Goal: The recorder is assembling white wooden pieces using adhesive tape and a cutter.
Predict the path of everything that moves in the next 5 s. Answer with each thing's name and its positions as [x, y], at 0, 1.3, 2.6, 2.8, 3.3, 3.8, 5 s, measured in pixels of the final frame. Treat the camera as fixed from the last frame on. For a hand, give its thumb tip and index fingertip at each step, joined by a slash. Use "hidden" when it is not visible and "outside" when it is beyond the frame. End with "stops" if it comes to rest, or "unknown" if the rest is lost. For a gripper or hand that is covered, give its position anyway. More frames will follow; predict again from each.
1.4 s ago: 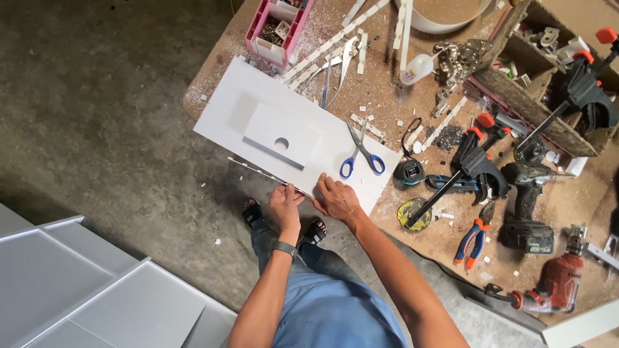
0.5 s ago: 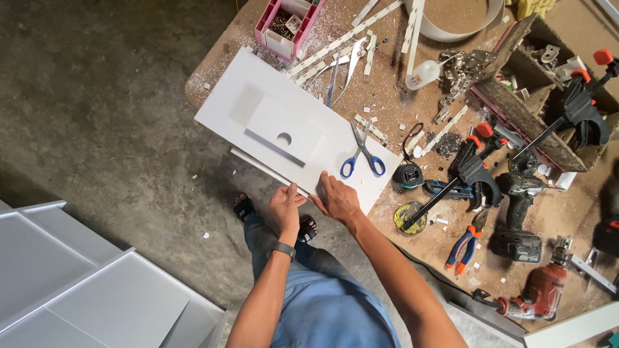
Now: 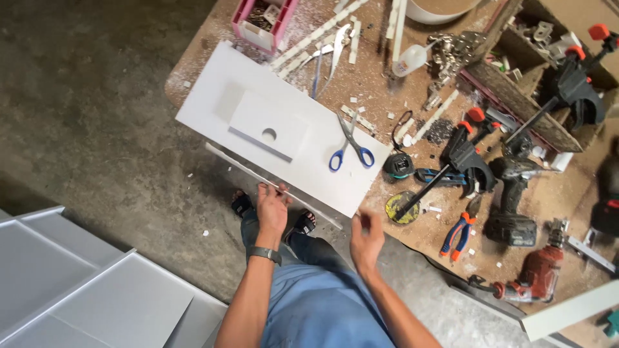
left hand: [270, 186]/[271, 184] [291, 182]/[291, 185] [290, 180]/[291, 181] [291, 180]/[290, 181] [291, 180]/[292, 181] [288, 181]/[289, 179] [292, 185]/[297, 191]
right hand: [355, 218]/[362, 209] [351, 213]/[356, 205] [347, 212]/[357, 217] [347, 212]/[356, 216] [344, 213]/[366, 220] [314, 201]/[331, 184] [300, 192]/[317, 167]

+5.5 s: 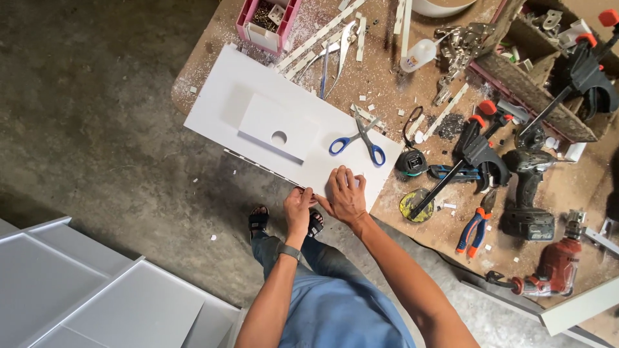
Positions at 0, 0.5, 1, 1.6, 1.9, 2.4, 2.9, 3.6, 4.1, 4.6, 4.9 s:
large white board: [292, 130] [291, 136] [295, 138] [301, 140] [302, 144] [303, 147] [303, 146] [304, 144] [301, 143] [300, 141] [298, 138]
thin notched white strip: [288, 181] [292, 186] [292, 186] [299, 187] [296, 190] [297, 194] [297, 192] [298, 188] [292, 188] stops
left hand: [309, 189]/[312, 193] [290, 182]/[294, 184] [295, 185]/[297, 188] [258, 166]/[260, 166] [255, 167]/[236, 157] [252, 163]/[244, 159] [242, 162]/[243, 160] [246, 157]/[250, 158] [253, 172]/[246, 135] [252, 169]/[245, 137] [265, 176]/[251, 136]
right hand: [317, 196]/[335, 170] [316, 197]/[334, 171] [302, 193]/[331, 163] [305, 192]/[333, 164] [305, 195]/[334, 167] [307, 196]/[335, 168] [307, 196]/[334, 168] [307, 194]/[335, 166] stops

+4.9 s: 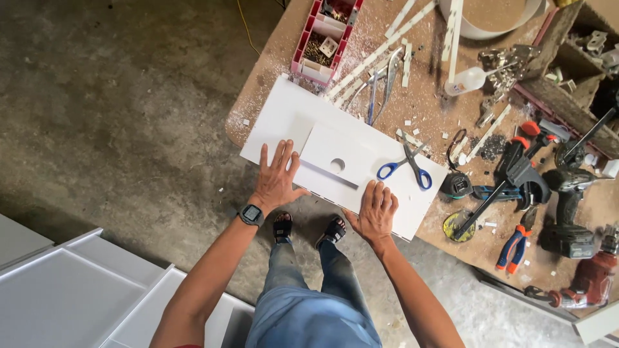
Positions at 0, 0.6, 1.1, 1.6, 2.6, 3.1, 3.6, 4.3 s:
left hand: [309, 195]/[295, 155] [320, 199]/[294, 152] [320, 197]/[302, 155] [328, 198]/[304, 156] [330, 198]/[310, 159] [335, 204]/[318, 167] [337, 204]/[331, 175] [341, 202]/[344, 177]

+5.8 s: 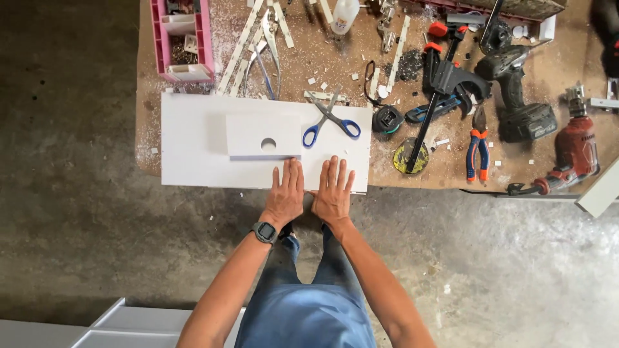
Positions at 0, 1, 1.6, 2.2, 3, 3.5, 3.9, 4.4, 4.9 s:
large white board: [266, 144] [262, 147] [266, 144] [264, 144] [260, 142] [261, 139] [260, 142] [268, 138] [281, 154]
left hand: [299, 189]/[297, 163] [308, 193]/[302, 163] [303, 191]/[306, 164] [302, 187]/[301, 163] [301, 190]/[300, 162] [304, 187]/[300, 159] [292, 181]/[299, 160] [274, 190]/[286, 175] [258, 187]/[285, 168]
right hand: [310, 188]/[329, 162] [358, 202]/[375, 182] [305, 190]/[322, 160] [304, 188]/[317, 161] [324, 196]/[332, 191] [320, 196]/[326, 195] [322, 197]/[328, 189] [355, 185]/[368, 160] [359, 197]/[374, 175]

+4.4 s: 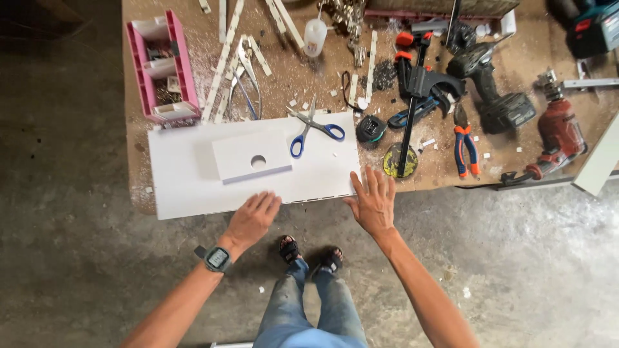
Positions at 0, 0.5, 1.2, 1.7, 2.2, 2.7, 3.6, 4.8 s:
large white board: [256, 163] [270, 177] [241, 102] [229, 100] [222, 98] [226, 102] [234, 96] [225, 105]
thin notched white strip: [285, 203] [295, 215] [265, 82] [257, 79] [248, 83] [254, 85] [252, 82] [256, 91]
left hand: [268, 213]/[277, 196] [252, 211]/[275, 190] [275, 91]/[281, 79] [261, 98]/[269, 78] [258, 89]/[269, 79] [267, 90]/[271, 83] [309, 84]/[322, 70] [264, 96]/[272, 69]
right hand: [346, 199]/[354, 172] [352, 211]/[363, 187] [305, 89]/[296, 77] [298, 83]/[284, 74] [307, 7]/outside outside outside [287, 2]/outside

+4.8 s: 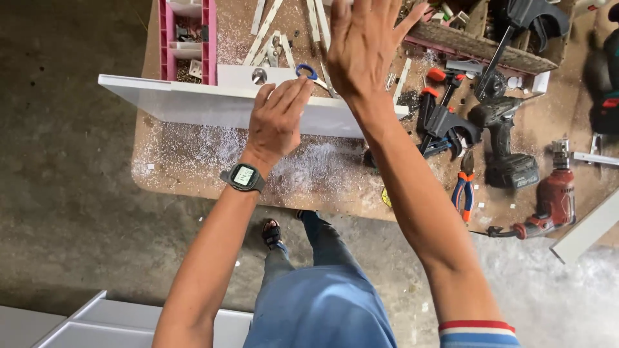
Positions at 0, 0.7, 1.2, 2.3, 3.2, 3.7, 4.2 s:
large white board: [250, 108] [252, 129] [257, 174] [259, 184] [247, 108] [249, 106] [258, 128]
thin notched white strip: [285, 98] [278, 121] [271, 222] [278, 226] [278, 103] [276, 101] [282, 122]
left hand: [292, 105]/[308, 81] [314, 127]/[311, 121] [272, 218]/[288, 195] [272, 230]/[312, 189] [298, 114]/[289, 106] [291, 109]/[292, 95] [187, 100]/[192, 101]
right hand: [343, 9]/outside [371, 99]/[389, 71] [348, 214]/[339, 212] [398, 225]/[405, 222] [319, 44]/[352, 9] [313, 41]/[352, 3] [306, 34]/outside

